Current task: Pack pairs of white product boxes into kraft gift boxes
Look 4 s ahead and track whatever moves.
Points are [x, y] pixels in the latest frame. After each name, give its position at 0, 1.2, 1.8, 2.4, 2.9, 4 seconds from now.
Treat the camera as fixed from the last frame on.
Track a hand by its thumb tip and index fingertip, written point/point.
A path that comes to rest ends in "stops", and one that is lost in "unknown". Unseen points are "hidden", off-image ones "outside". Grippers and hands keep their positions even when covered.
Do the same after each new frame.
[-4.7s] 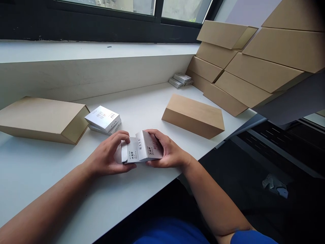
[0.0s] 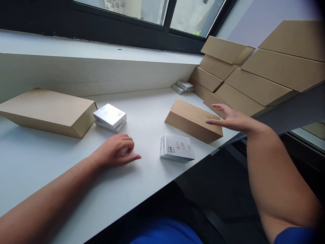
kraft gift box with hinged lid: [193, 121] [153, 122] [152, 124] [155, 112] hidden [162, 128]
left hand: [140, 156]/[127, 155] [131, 131]/[125, 137] [129, 129]/[130, 116] [138, 143]/[128, 115] [133, 144]/[141, 127] [135, 141]/[138, 120]
right hand: [204, 123]/[210, 106] [163, 112]/[171, 107] [162, 114]/[170, 113] [176, 102]/[176, 90] unknown

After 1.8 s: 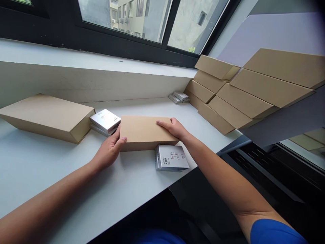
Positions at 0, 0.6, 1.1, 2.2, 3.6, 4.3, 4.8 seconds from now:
kraft gift box with hinged lid: [147, 132] [151, 121] hidden [155, 135] stops
white product box: [173, 157] [173, 157] [173, 157] [167, 158] [196, 132] [164, 141] [166, 142]
white product box: [158, 160] [158, 160] [158, 160] [155, 160] [186, 131] [157, 143] [157, 142]
pair of white product boxes: [106, 122] [106, 122] [106, 122] [106, 122] [106, 122] [105, 132] [104, 145]
left hand: [125, 136]/[127, 123] [133, 150]/[125, 123] [129, 150]/[137, 134] [130, 148]/[134, 127] [142, 149]/[153, 143] [94, 143]/[112, 124] [88, 150]/[100, 131]
right hand: [158, 122]/[165, 122] [170, 112]/[171, 101] unknown

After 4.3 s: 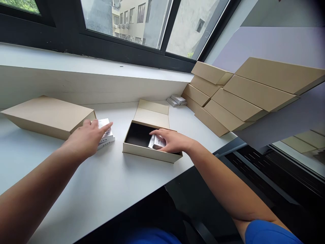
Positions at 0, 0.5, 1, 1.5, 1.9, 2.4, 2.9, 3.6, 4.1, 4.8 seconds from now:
white product box: [160, 142] [161, 143] [160, 146] [160, 142] [163, 144] [168, 142] stops
pair of white product boxes: [104, 133] [103, 145] [110, 142] [113, 133] [142, 128] [146, 137] [149, 139] [147, 141] [141, 139] [141, 139]
left hand: [94, 143]/[111, 125] [88, 149]/[99, 131] [105, 152]/[103, 143] [108, 143]/[103, 133] [136, 140]/[133, 120] [143, 146]/[143, 134] [160, 143]/[151, 140] [160, 130]/[157, 137] unknown
right hand: [158, 150]/[150, 135] [156, 136]/[153, 128] [148, 139]/[148, 138] [150, 142]/[147, 131] [156, 129]/[153, 127] [173, 118]/[164, 122] [169, 117]/[163, 123] [162, 118]/[159, 124] [170, 110]/[169, 109] [161, 109]/[160, 106]

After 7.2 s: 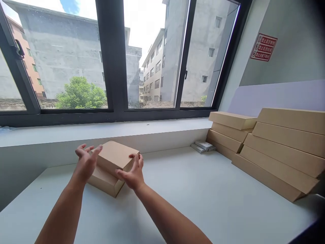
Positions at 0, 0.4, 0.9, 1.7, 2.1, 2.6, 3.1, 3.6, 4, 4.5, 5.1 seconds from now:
white product box: hidden hidden hidden hidden hidden hidden [145, 163] [145, 172] [145, 176] [153, 177] [143, 176]
white product box: hidden hidden hidden hidden hidden hidden [174, 163] [174, 163] [174, 163] [170, 162] [165, 165]
left hand: [102, 147]/[89, 144] [126, 159]/[125, 150] [166, 206]/[169, 201] [168, 207]/[168, 199] [168, 207]/[168, 199] [167, 206]/[168, 199] [164, 201]/[168, 197] [152, 188]/[147, 170] [151, 185]/[145, 175] [156, 189]/[146, 173] [135, 168]/[137, 173]
right hand: [117, 171]/[131, 153] [147, 170]/[150, 161] [151, 170]/[146, 169] [147, 176]/[145, 174] [146, 177]/[145, 175] [146, 179]/[145, 174] [147, 176]/[147, 173] [146, 184]/[145, 167] [157, 166]/[157, 164] [162, 163]/[173, 157] [166, 159]/[160, 161]

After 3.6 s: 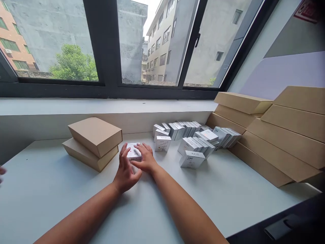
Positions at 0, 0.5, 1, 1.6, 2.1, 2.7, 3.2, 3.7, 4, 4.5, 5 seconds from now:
white product box: [134, 151] [134, 155] [141, 156] [131, 155] [130, 161] [136, 170] [132, 172] [132, 161] [130, 166] [130, 174] [136, 163]
white product box: [162, 144] [162, 144] [160, 143] [153, 145] [139, 146] [149, 152] [139, 165] [139, 161] [138, 159] [133, 165] [136, 154]
left hand: [137, 166]/[132, 149] [138, 163]/[133, 154] [142, 168]/[134, 152] [120, 146]/[123, 151] [127, 148]/[119, 153] [136, 155]/[137, 151] [124, 144]/[134, 150] [126, 146]/[128, 148] [134, 152]/[129, 148] [130, 150]/[127, 146] [141, 167]/[131, 143]
right hand: [132, 162]/[134, 146] [145, 146]/[145, 144] [152, 144]/[164, 138] [155, 139]/[150, 141] [144, 146]/[147, 140] [165, 141]/[156, 145] [147, 150]/[141, 152] unknown

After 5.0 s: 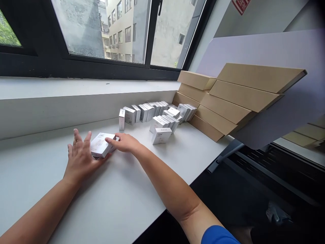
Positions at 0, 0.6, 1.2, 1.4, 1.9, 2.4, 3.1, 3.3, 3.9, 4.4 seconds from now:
white product box: [156, 124] [157, 124] [154, 112] [149, 163] [153, 167] [152, 149] [152, 131] [138, 128] [160, 149] [157, 139]
white product box: [161, 136] [161, 136] [161, 136] [161, 136] [161, 136] [161, 136] [145, 127] [131, 130] [146, 158] [146, 158]
left hand: [112, 155]/[94, 133] [111, 154]/[102, 139] [109, 153]/[101, 138] [109, 153]/[101, 138] [108, 152]/[102, 139] [108, 152]/[103, 139] [108, 152]/[103, 138] [107, 152]/[103, 139] [107, 153]/[104, 141] [107, 152]/[100, 144]
right hand: [102, 144]/[111, 140] [155, 126]/[157, 116] [162, 113]/[163, 112] [157, 165]/[162, 155] [158, 171]/[163, 169] unknown

